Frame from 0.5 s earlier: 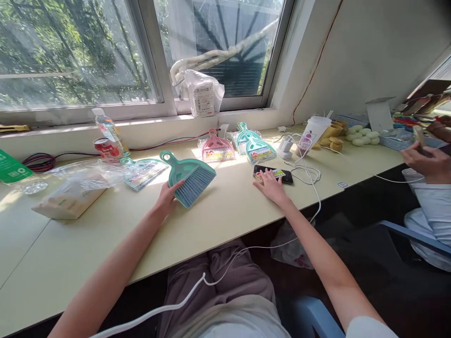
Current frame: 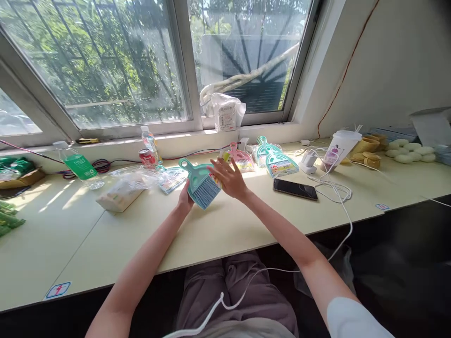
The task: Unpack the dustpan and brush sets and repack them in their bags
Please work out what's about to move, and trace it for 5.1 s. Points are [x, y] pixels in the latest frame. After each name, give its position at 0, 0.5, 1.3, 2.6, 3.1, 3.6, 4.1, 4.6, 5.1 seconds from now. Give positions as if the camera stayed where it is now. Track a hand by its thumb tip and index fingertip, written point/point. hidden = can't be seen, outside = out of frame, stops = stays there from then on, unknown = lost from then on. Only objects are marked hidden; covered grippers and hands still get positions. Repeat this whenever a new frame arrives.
teal dustpan: [200, 181] [194, 176] [201, 178] [207, 176] [210, 186] [206, 184] [205, 183] [206, 176] [208, 175]
teal hand brush: [202, 186] [194, 175] [201, 178] [207, 176] [210, 186] [206, 184] [205, 183] [206, 176] [208, 175]
colorful label card: [225, 158] [202, 186] [211, 183] [215, 179] [216, 187] [212, 187] [212, 185] [213, 180] [214, 180]
clear plastic bag: [135, 178] [135, 178] [135, 178] [162, 177] [176, 183] [175, 179] [191, 174] [202, 170] [205, 169]
left hand: [189, 178]/[197, 178] [199, 186]/[194, 177] [205, 192]/[202, 181] [162, 181]/[171, 180] [187, 192]/[181, 189] [177, 183]/[176, 183] [186, 182]/[188, 181] [175, 173]/[173, 172] [201, 184]/[206, 181]
right hand: [218, 181]/[208, 168] [200, 190]/[205, 168] [212, 180]/[213, 179] [216, 180]/[216, 178] [217, 186]/[216, 183] [215, 186]/[214, 184] [213, 185]/[213, 183] [213, 182]/[214, 181] [213, 181]/[215, 181]

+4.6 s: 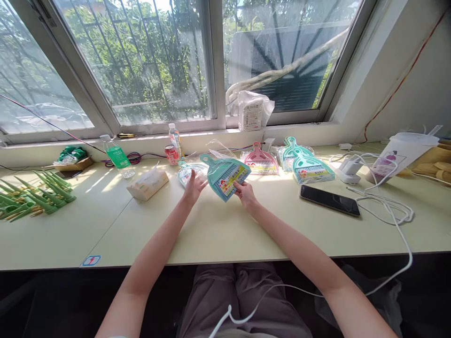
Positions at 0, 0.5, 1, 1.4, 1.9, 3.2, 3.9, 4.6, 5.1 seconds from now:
clear plastic bag: [221, 167] [225, 167] [229, 169] [230, 169] [230, 171] [229, 173] stops
left hand: [195, 168]/[193, 167] [219, 182]/[224, 179] [226, 186]/[221, 176] [226, 186]/[212, 173] [224, 185]/[212, 174] [226, 186]/[229, 181] [227, 187]/[228, 185] [226, 188]/[226, 184] [222, 187]/[222, 182]

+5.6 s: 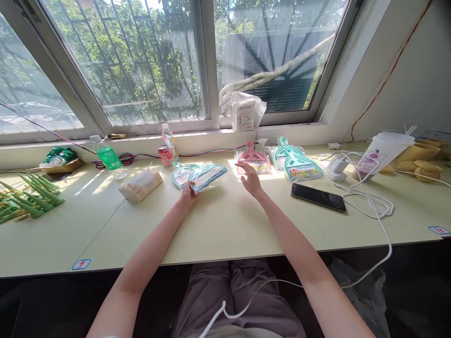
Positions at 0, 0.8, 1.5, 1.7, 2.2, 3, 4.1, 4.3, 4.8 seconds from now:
teal dustpan: [204, 175] [213, 181] [217, 176] [218, 176] [220, 172] [261, 166] [252, 157] stops
teal hand brush: [204, 175] [213, 181] [217, 176] [218, 176] [220, 174] [261, 167] [252, 158] stops
colorful label card: [209, 178] [216, 187] [219, 184] [220, 185] [222, 183] [261, 177] [253, 165] stops
clear plastic bag: [206, 176] [214, 183] [218, 178] [219, 179] [221, 176] [261, 169] [252, 160] stops
left hand: [196, 183]/[200, 180] [205, 186]/[212, 185] [209, 192]/[216, 188] [208, 184]/[215, 187] [210, 183]/[209, 184] [246, 178]/[244, 180] [242, 166]/[237, 158] stops
right hand: [239, 174]/[236, 166] [229, 181]/[228, 182] [232, 179]/[235, 168] [232, 181]/[232, 176] [233, 181]/[238, 173] [275, 174]/[276, 168] [266, 162]/[267, 153] stops

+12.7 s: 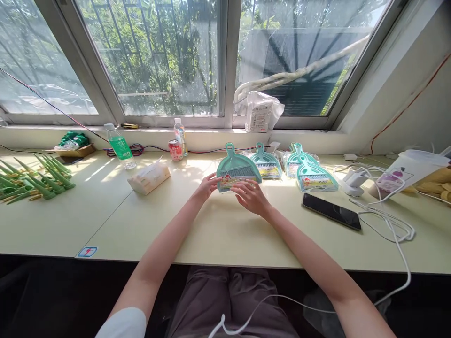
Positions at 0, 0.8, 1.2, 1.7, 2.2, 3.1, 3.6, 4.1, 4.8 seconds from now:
teal dustpan: [237, 171] [234, 173] [239, 182] [237, 182] [245, 174] [234, 193] [239, 203] [226, 195] [216, 194]
teal hand brush: [237, 172] [234, 174] [240, 182] [239, 182] [247, 175] [233, 195] [236, 204] [249, 204] [268, 205]
colorful label card: [236, 181] [239, 183] [246, 183] [245, 185] [253, 180] [329, 197] stops
clear plastic bag: [237, 174] [236, 177] [238, 187] [223, 191] [180, 164] [185, 169] stops
left hand: [223, 178]/[223, 173] [227, 189]/[229, 179] [211, 171]/[218, 173] [220, 183]/[220, 185] [174, 174]/[164, 169] [224, 180]/[226, 183] [234, 185]/[232, 193] [218, 181]/[218, 187] [206, 181]/[201, 189]
right hand: [238, 194]/[229, 190] [247, 180]/[249, 176] [250, 180]/[254, 176] [248, 181]/[251, 178] [258, 176]/[262, 174] [309, 165]/[290, 166] [239, 189]/[240, 194] unknown

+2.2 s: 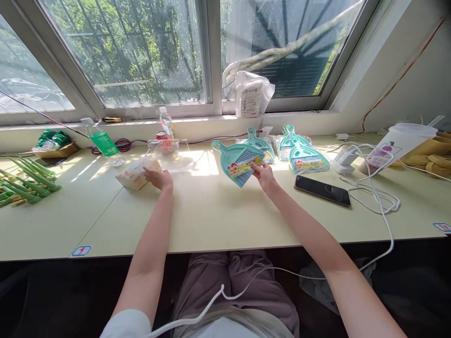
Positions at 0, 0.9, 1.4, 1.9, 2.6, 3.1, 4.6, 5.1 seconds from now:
teal dustpan: [237, 161] [227, 182] [233, 192] [220, 184] [210, 185] [250, 193] [239, 177] [222, 170]
teal hand brush: [239, 162] [226, 184] [230, 192] [243, 192] [261, 191] [253, 194] [240, 179] [223, 174]
colorful label card: [245, 167] [320, 177] [320, 177] [320, 177] [320, 177] [320, 177] [320, 177] [324, 174]
left hand: [164, 167]/[153, 163] [216, 169]/[218, 173] [226, 174]/[225, 182] [210, 171]/[210, 177] [198, 173]/[193, 180] [234, 191]/[232, 193] [239, 182]/[237, 173] [215, 169]/[216, 171]
right hand: [250, 162]/[254, 160] [300, 147]/[282, 150] [231, 177]/[233, 183] unknown

